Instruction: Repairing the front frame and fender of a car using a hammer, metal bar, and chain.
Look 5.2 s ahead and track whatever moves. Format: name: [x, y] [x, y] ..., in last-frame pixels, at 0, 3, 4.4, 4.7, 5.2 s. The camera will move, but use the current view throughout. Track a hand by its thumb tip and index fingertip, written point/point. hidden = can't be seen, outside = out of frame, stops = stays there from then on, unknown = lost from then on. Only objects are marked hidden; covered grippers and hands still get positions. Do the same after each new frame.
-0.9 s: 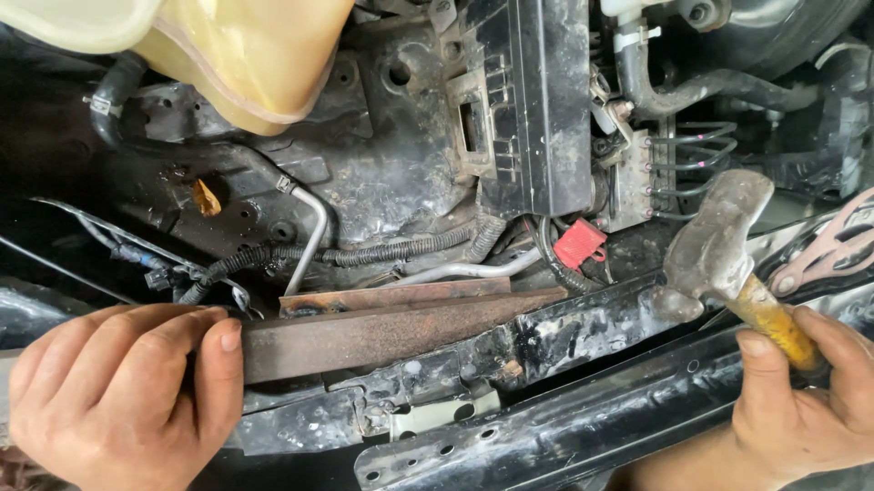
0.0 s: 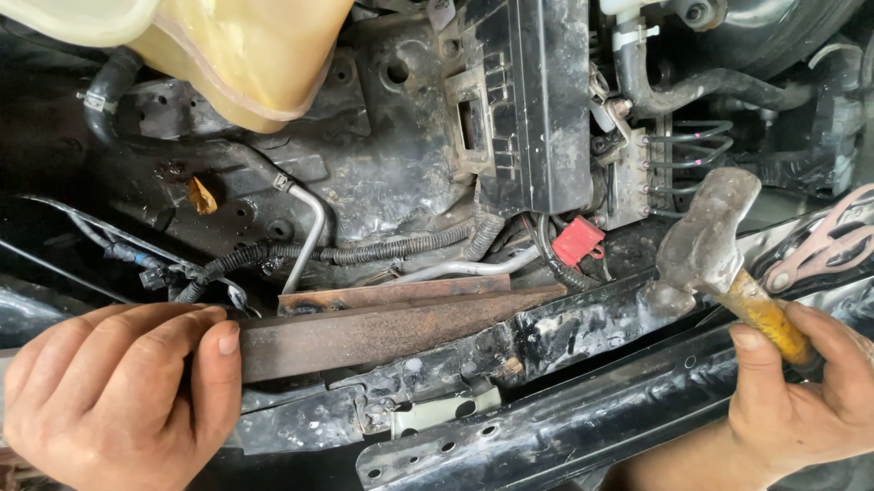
yellow-handled ball-peen hammer: [743, 295] [501, 462] [160, 315] [201, 321] [200, 329]
wide flat rusty steel bar: [280, 348] outside [207, 252] [306, 270] [325, 288]
left hand: [221, 314]/[202, 324] outside outside outside/[66, 260] [10, 348]/[104, 290]
right hand: [739, 339]/[789, 332] outside [84, 343]/[152, 350] [142, 324]/[206, 336] [138, 314]/[213, 330]

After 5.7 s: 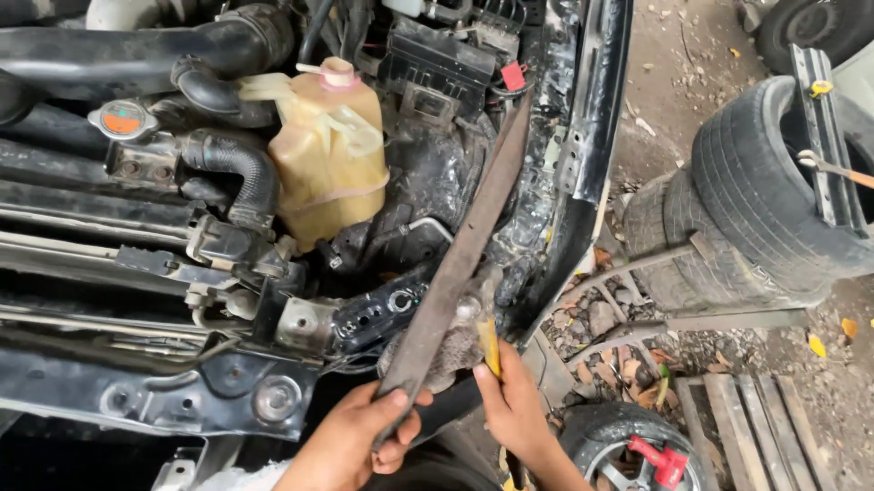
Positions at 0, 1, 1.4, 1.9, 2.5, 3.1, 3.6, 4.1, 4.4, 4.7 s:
yellow-handled ball-peen hammer: [488, 333] [555, 408] [536, 382] [541, 409] [550, 412] [535, 372] [408, 371] [346, 367] [292, 355] [288, 341]
wide flat rusty steel bar: [457, 267] [477, 299] [477, 299] [451, 316] [464, 316] [376, 363] outside outside outside outside
left hand: [401, 396]/[424, 402] [434, 439]/[449, 436] [438, 433]/[451, 443] [411, 435]/[425, 446] [449, 471]/[454, 485] outside outside outside outside outside
right hand: [481, 367]/[490, 340] [539, 430]/[537, 419] [519, 407]/[513, 408] [522, 439]/[517, 434] [531, 438]/[526, 430] [518, 405]/[513, 396] [414, 410]/[423, 375] [354, 406]/[369, 365] [305, 391]/[320, 346] [300, 381]/[314, 335]

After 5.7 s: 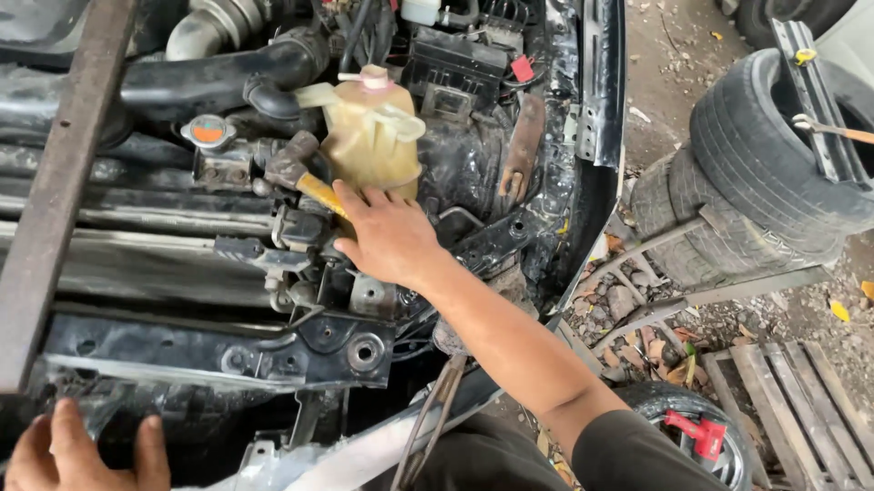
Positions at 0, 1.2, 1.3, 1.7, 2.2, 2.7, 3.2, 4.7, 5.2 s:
yellow-handled ball-peen hammer: [322, 192] [381, 139] stops
steel turnbuckle: [430, 420] [449, 347] [435, 344] [413, 326] [377, 312] [343, 298] [399, 306] [450, 322] [455, 288]
rusty chain: hidden outside outside outside [289, 472] [347, 458] outside outside outside
short rusty angle iron: hidden outside outside [373, 489] [313, 425] [353, 431] [354, 447] [404, 449] [408, 377]
left hand: [137, 426]/[59, 415] [389, 485]/[342, 490] [392, 486]/outside [379, 477]/[365, 476] [238, 488]/outside [300, 456]/[285, 447] [371, 435]/[328, 463] [425, 454]/[376, 471] [437, 427]/[392, 440]
right hand: [342, 239]/[344, 176] [441, 451]/[422, 430] [443, 445]/[424, 420] [491, 469]/[475, 446] outside/[520, 478] outside/[536, 477] [510, 431]/[501, 412] [165, 313]/[142, 301] outside

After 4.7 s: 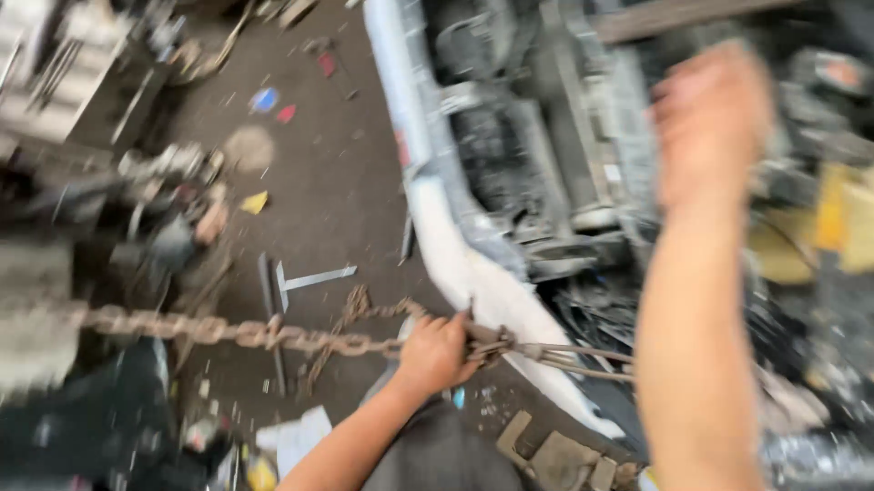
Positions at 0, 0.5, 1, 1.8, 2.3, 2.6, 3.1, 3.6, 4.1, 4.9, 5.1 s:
long thin steel rod: [272, 322] [272, 322] [272, 322] [272, 322] [349, 315] [343, 347] [475, 439] outside outside [743, 486] [690, 451]
steel turnbuckle: [580, 360] [610, 358] [727, 348] [727, 348] [727, 348] [727, 348] [727, 348] [727, 348] [727, 348] [694, 372] [658, 366]
rusty chain: [253, 334] [316, 281] [365, 251] [538, 344] [538, 344] [538, 344] [538, 344] [538, 344] [360, 353] [359, 332] [351, 343]
short rusty angle iron: [475, 331] [531, 325] [559, 291] hidden hidden hidden [646, 316] [646, 316] [597, 344] [602, 330] [594, 339]
left hand: [474, 353]/[459, 307] [505, 361]/[494, 318] [507, 336]/[506, 299] outside outside outside outside/[351, 480] [545, 454]/[536, 412] [640, 370]/[592, 303] [635, 355]/[593, 307] [632, 354]/[587, 309]
right hand: [679, 103]/[685, 84] [483, 196]/[480, 183] [423, 398]/[414, 371] [367, 388]/[377, 384] [368, 351]/[374, 352] [403, 365]/[412, 369] outside outside outside outside outside

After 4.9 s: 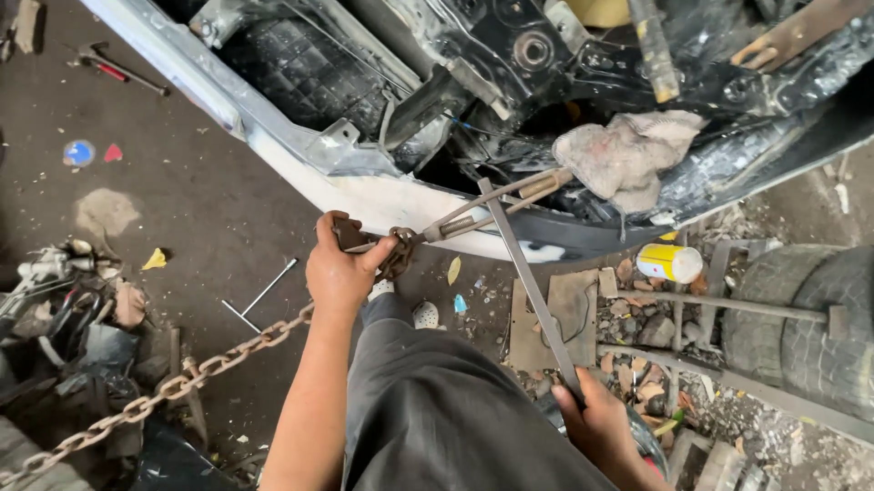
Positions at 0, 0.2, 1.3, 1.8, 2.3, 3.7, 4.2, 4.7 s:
long thin steel rod: [530, 286] [517, 285] [523, 291] hidden [412, 123] hidden [449, 262] [610, 412]
steel turnbuckle: [494, 205] [496, 209] [468, 220] [508, 267] [473, 223] hidden [442, 287] [423, 368]
rusty chain: [205, 371] [204, 388] [188, 387] stops
left hand: [392, 241]/[341, 223] [388, 242]/[340, 227] [345, 213]/[347, 229] [360, 210]/[341, 219] [360, 211]/[349, 230] [354, 198]/[342, 224] [344, 206]/[344, 222] [343, 195]/[340, 211]
right hand: [556, 395]/[560, 380] [536, 351]/[542, 348] [517, 334]/[525, 331] [701, 339]/[640, 312] outside unknown

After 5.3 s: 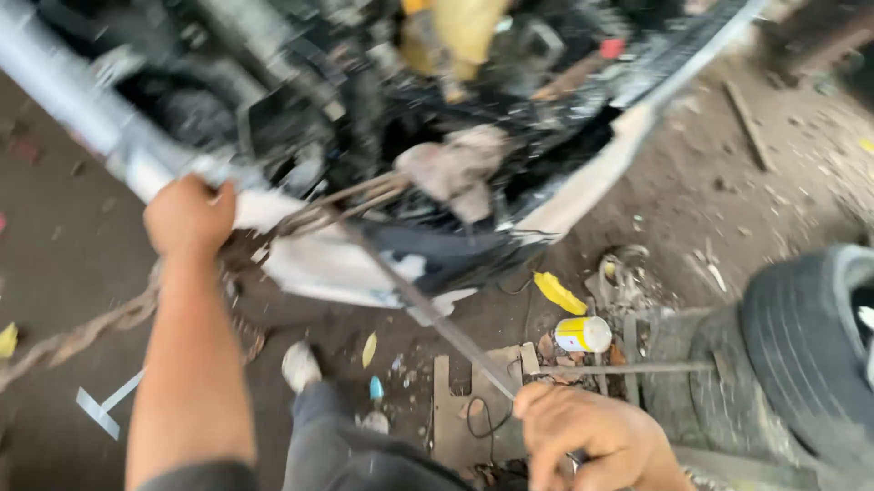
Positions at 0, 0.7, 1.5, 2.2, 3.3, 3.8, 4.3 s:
long thin steel rod: [437, 321] [409, 338] [356, 247] [306, 160] hidden hidden hidden
steel turnbuckle: [341, 205] [346, 231] [364, 221] [367, 218] hidden hidden hidden
left hand: [234, 191]/[212, 203] [209, 207]/[204, 221] [230, 187]/[224, 201] [311, 150]/[313, 159] [239, 136]/[227, 159] [225, 153]/[222, 159] [214, 166]/[218, 162]
right hand: [535, 476]/[539, 452] [479, 434]/[473, 409] [402, 327]/[406, 324] [362, 287]/[371, 285] unknown

